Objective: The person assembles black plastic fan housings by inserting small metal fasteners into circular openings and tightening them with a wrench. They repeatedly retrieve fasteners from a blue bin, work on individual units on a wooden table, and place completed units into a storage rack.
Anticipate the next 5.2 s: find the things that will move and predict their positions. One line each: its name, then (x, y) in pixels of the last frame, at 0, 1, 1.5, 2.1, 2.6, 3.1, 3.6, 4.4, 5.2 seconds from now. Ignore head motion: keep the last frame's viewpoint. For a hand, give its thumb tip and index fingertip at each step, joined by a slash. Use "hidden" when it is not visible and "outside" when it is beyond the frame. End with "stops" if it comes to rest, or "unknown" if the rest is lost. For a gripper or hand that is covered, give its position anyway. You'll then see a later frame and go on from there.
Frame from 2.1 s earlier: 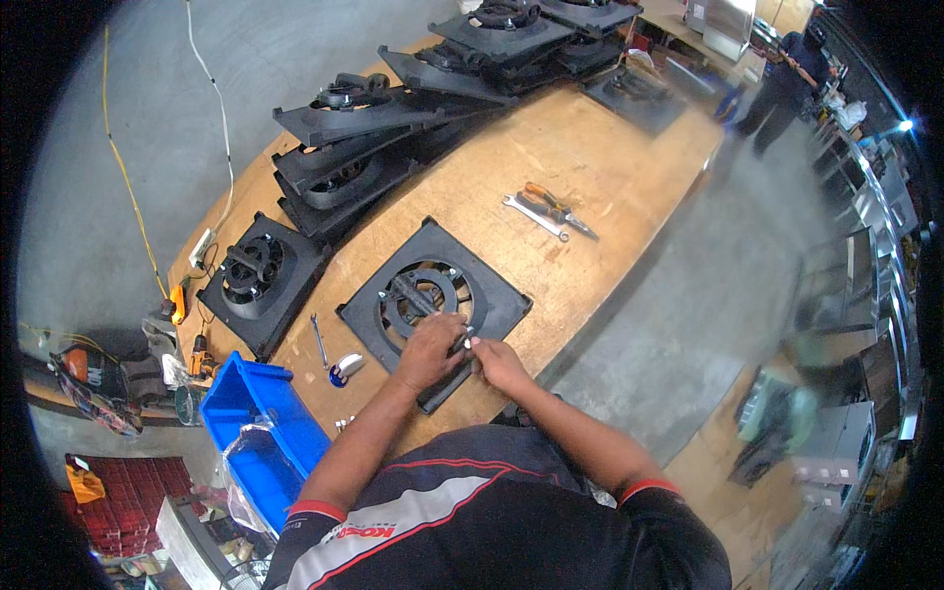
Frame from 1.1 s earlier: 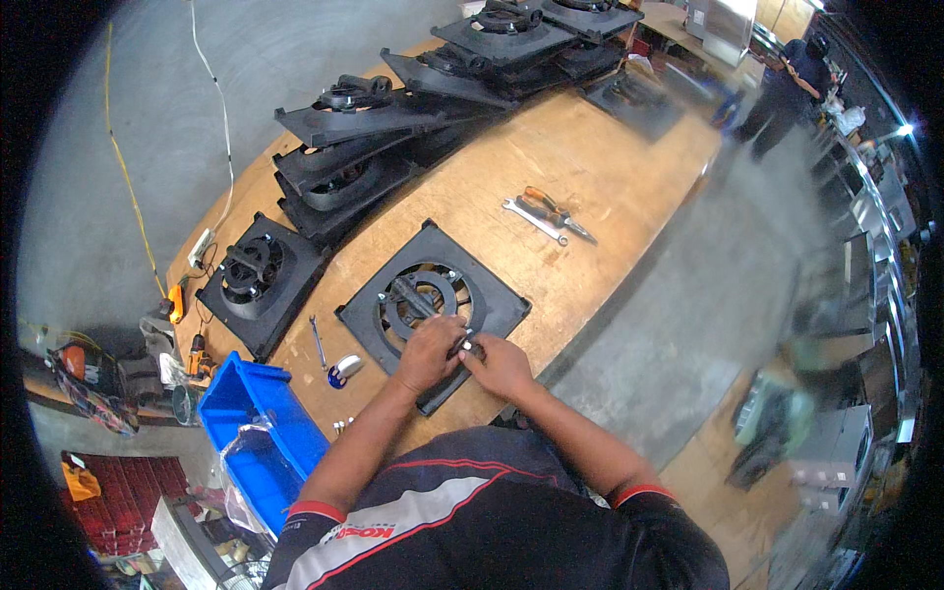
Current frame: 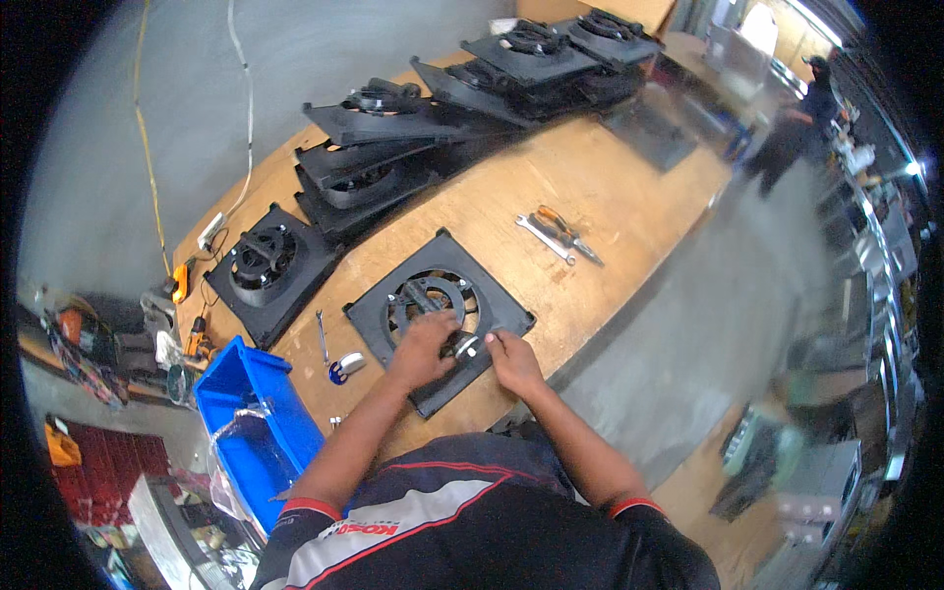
black square fan housing: (438, 317) (589, 361) (629, 461) (602, 369) (560, 340) (521, 332) (509, 313) (501, 308) (518, 302)
left hand: (456, 357)/(459, 325) (451, 331)/(444, 308) (650, 218)/(657, 197) (668, 211)/(668, 190) (670, 217)/(664, 189) (672, 213)/(658, 178) unknown
right hand: (486, 338)/(489, 340) (585, 397)/(608, 363) (615, 479)/(633, 473) (594, 380)/(597, 365) (555, 345)/(552, 348) (517, 330)/(512, 331) (506, 307)/(503, 312) (498, 312)/(497, 317) (512, 297)/(513, 286)

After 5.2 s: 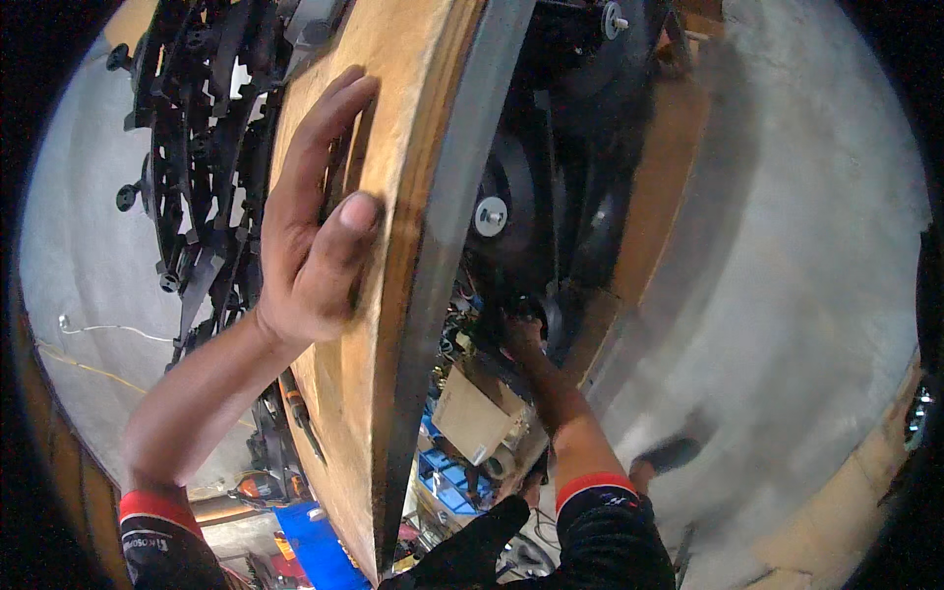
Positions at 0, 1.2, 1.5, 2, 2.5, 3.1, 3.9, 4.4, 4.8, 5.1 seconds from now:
black square fan housing: hidden (103, 135) (103, 135) (103, 135) (103, 135) (138, 109) (177, 48) (176, 51) (126, 77) (157, 308)
left hand: (365, 212)/(364, 88) (275, 514)/(273, 500) (272, 540)/(264, 529) (338, 564)/(327, 558) (337, 565)/(331, 562) (358, 577)/(353, 581) unknown
right hand: (506, 330)/(505, 309) (672, 500)/(692, 484) (294, 486)/(296, 468) (170, 349)/(166, 329) (156, 158)/(157, 137) (138, 73)/(140, 53) (170, 18)/outside (163, 19)/(166, 0) unknown

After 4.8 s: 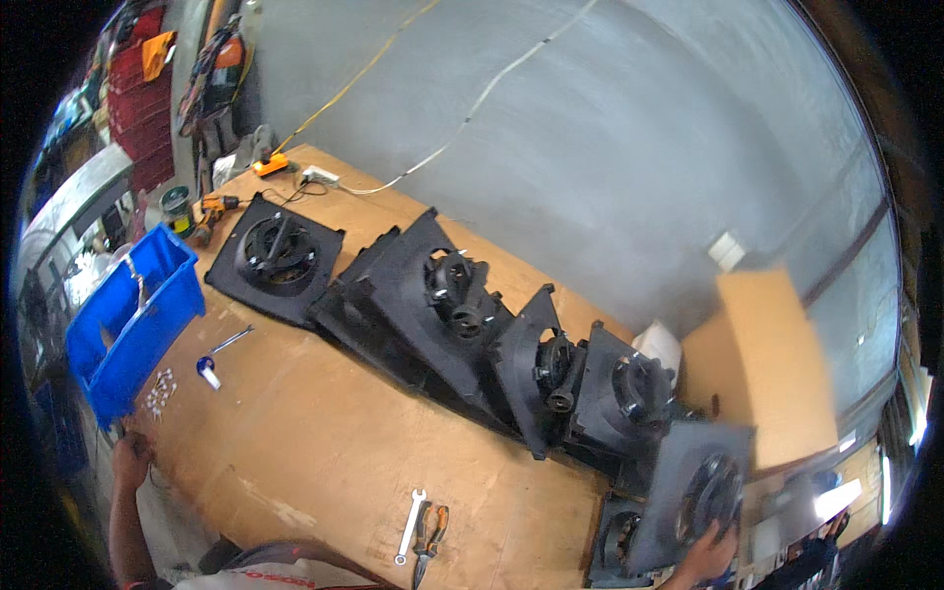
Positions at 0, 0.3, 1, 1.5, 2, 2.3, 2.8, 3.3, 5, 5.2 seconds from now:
black square fan housing: (693, 494) (560, 552) (321, 450) (255, 417) (266, 420) stops
small brass fitting with white tape: hidden hidden hidden hidden hidden hidden (150, 376) (146, 378) (138, 393) (135, 391)
small metal spring: hidden hidden hidden hidden hidden hidden (120, 345) (132, 368) (124, 383) (125, 385)
left hand: (145, 451)/(141, 443) (137, 453)/(135, 445) (76, 424)/(78, 426) (106, 369)/(107, 358) (136, 330)/(141, 326) (154, 344)/(160, 342) (117, 355)/(124, 337) (127, 378)/(137, 354) (112, 374)/(126, 362) (120, 377)/(134, 366)
right hand: (716, 522)/(731, 527) (589, 570)/(616, 567) (339, 467)/(359, 453) (235, 416)/(248, 396) (202, 403)/(210, 397) (197, 418)/(213, 419) (142, 379)/(152, 372) (133, 371)/(140, 378) (127, 393)/(133, 396) (122, 390)/(129, 390)

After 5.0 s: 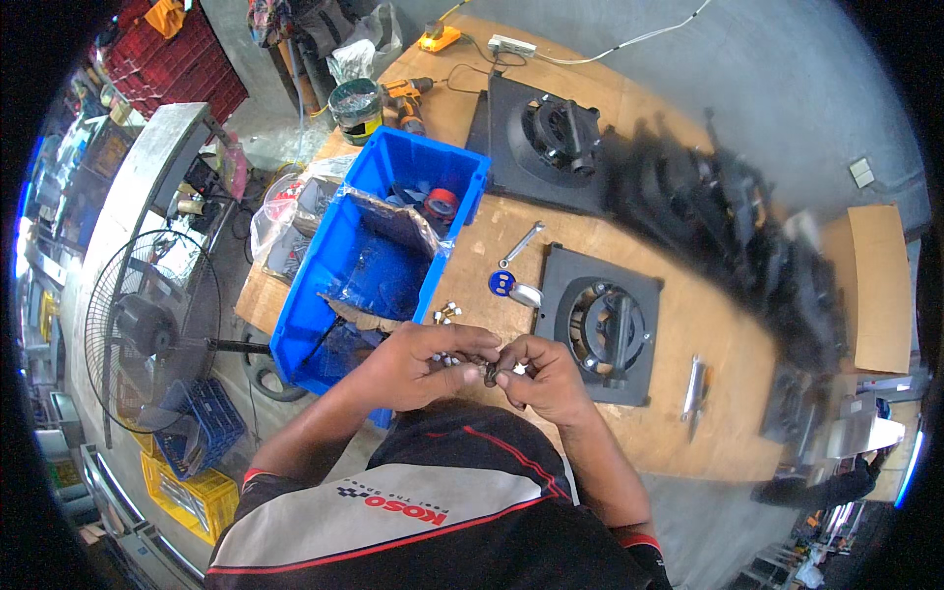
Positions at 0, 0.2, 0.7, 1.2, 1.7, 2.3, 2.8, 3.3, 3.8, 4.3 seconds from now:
small brass fitting with white tape: (513, 370) (513, 371) (513, 368) (517, 375) (517, 376) (524, 374) (526, 375) (538, 379) (519, 368) (533, 372)
left hand: (477, 375)/(488, 343) (479, 367)/(483, 339) (474, 374)/(487, 337) (466, 386)/(477, 357) (469, 387)/(476, 358) (478, 346)/(479, 372) (432, 295)/(424, 296) (394, 267)/(391, 251) (486, 376)/(482, 354) (513, 393)/(510, 371)
right hand: (495, 379)/(498, 377) (486, 381)/(493, 374) (488, 378)/(493, 370) (495, 382)/(497, 378) (491, 383)/(495, 379) (497, 383)/(501, 377) (498, 382)/(503, 374) (514, 376)/(518, 378) (505, 379)/(501, 364) (525, 385)/(531, 360)

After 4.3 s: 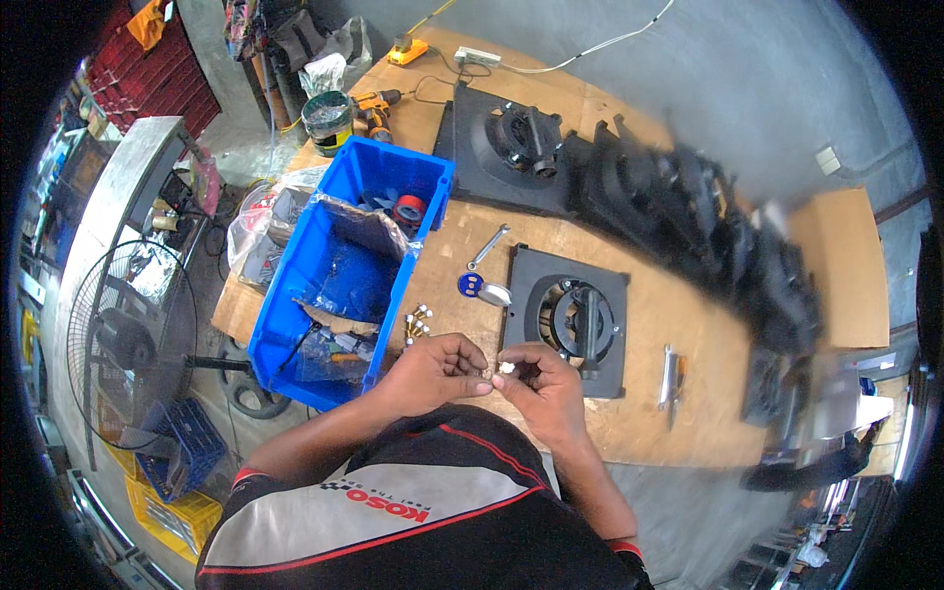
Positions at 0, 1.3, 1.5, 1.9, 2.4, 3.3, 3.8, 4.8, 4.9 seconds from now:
small brass fitting with white tape: (504, 367) (580, 414) (596, 427) (608, 426) (604, 416) (607, 413) (606, 413) (576, 406) (567, 399)
left hand: (487, 389)/(482, 368) (465, 252)/(467, 236) (391, 178)/(385, 174) (360, 227)/(346, 222) (368, 231)/(349, 227) (365, 239)/(358, 227) (369, 243)/(369, 233) (566, 382)/(585, 366) (565, 376)/(585, 360)
right hand: (498, 380)/(502, 356) (574, 419)/(578, 411) (591, 428)/(595, 424) (604, 427)/(609, 426) (602, 413)/(606, 414) (604, 412)/(607, 413) (603, 413)/(607, 413) (572, 404)/(575, 401) (563, 399)/(566, 397)

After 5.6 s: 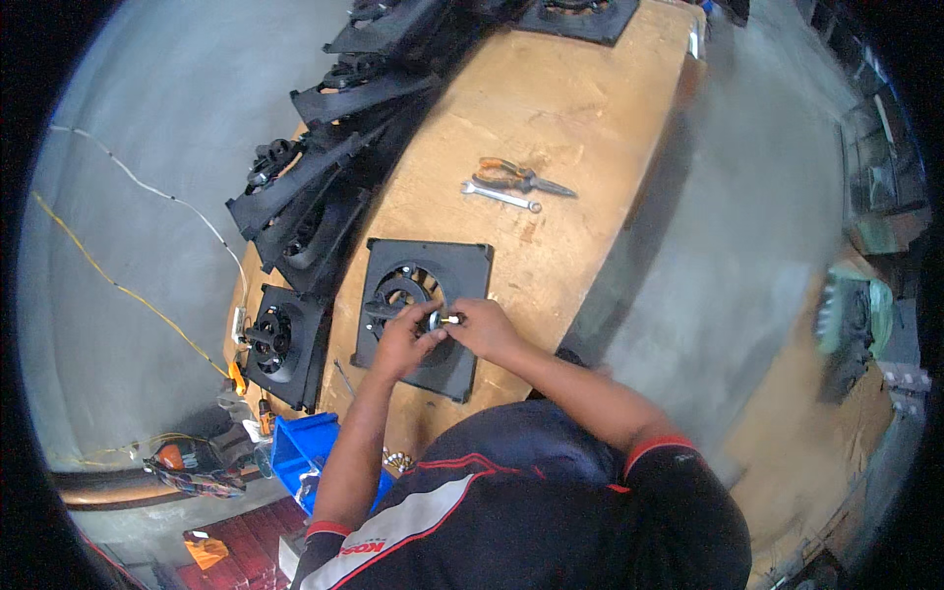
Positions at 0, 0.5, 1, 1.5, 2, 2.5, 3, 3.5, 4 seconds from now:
small brass fitting with white tape: (451, 319) (444, 320) (445, 322) (449, 328) (447, 321) (456, 322) (462, 318) (475, 311) (469, 318)
round silver metal disc: (434, 320) (433, 321) (436, 324) (438, 325) (439, 322) (445, 321) (450, 320) (458, 316) (458, 316)
left hand: (444, 335)/(437, 304) (443, 339)/(437, 306) (444, 348)/(438, 308) (444, 348)/(440, 309) (447, 348)/(440, 309) (451, 345)/(445, 306) (454, 342)/(451, 304) stops
right hand: (447, 327)/(451, 314) (447, 333)/(445, 319) (442, 324)/(457, 325) (448, 329)/(462, 335) (445, 322)/(460, 328) (453, 325)/(469, 330) (457, 317)/(472, 324) (471, 318)/(482, 311) (464, 319)/(477, 314)

